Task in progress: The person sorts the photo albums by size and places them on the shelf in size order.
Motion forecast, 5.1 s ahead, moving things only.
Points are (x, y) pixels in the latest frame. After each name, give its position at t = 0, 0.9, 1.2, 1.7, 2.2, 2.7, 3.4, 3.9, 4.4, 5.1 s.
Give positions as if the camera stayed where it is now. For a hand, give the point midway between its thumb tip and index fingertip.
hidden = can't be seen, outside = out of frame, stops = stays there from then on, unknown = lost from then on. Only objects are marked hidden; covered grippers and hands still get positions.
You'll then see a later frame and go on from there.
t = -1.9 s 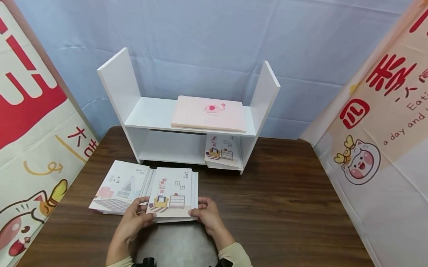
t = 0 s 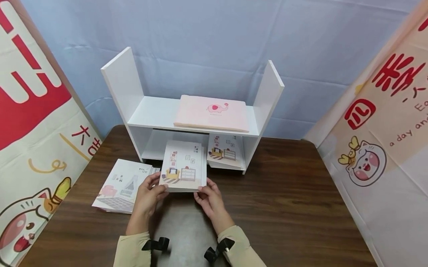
stack of albums with yellow armchair cover: (183, 165) (187, 156) (187, 154) (188, 151) stops
left hand: (169, 179) (174, 168) (175, 166) (177, 162) (176, 158) (177, 156) (175, 161) (172, 173) (157, 184) (132, 190)
right hand: (207, 184) (208, 173) (209, 171) (211, 169) (211, 169) (214, 169) (209, 178) (201, 186) (199, 196) (180, 206)

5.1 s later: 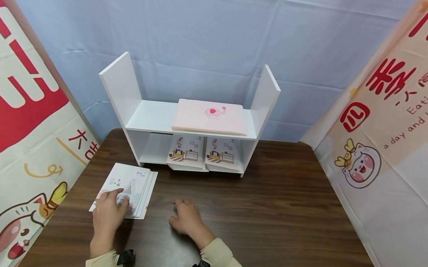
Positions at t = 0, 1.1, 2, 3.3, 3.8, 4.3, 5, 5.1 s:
stack of albums with pink sofa cover: (125, 190) (126, 191) (126, 191) (127, 193) (130, 187) (135, 183) (140, 179) (141, 178)
left hand: (130, 194) (104, 198) (103, 199) (110, 208) (111, 202) (116, 199) (122, 192) (123, 190)
right hand: (179, 210) (156, 208) (151, 210) (157, 209) (159, 207) (162, 204) (165, 200) (165, 200)

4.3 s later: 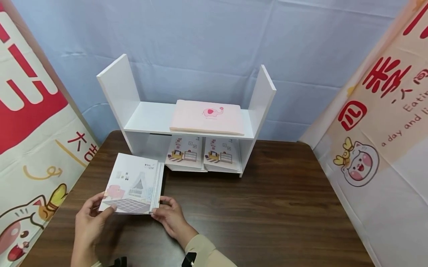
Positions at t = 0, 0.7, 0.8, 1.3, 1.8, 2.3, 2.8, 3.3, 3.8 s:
stack of albums with pink sofa cover: (133, 184) (138, 179) (139, 179) (142, 177) (144, 173) (149, 168) (150, 167) (151, 163) (151, 162)
left hand: (115, 199) (121, 192) (122, 191) (126, 189) (129, 184) (134, 179) (135, 179) (137, 176) (138, 174)
right hand: (161, 204) (163, 201) (164, 200) (166, 200) (169, 193) (171, 188) (170, 187) (170, 185) (169, 183)

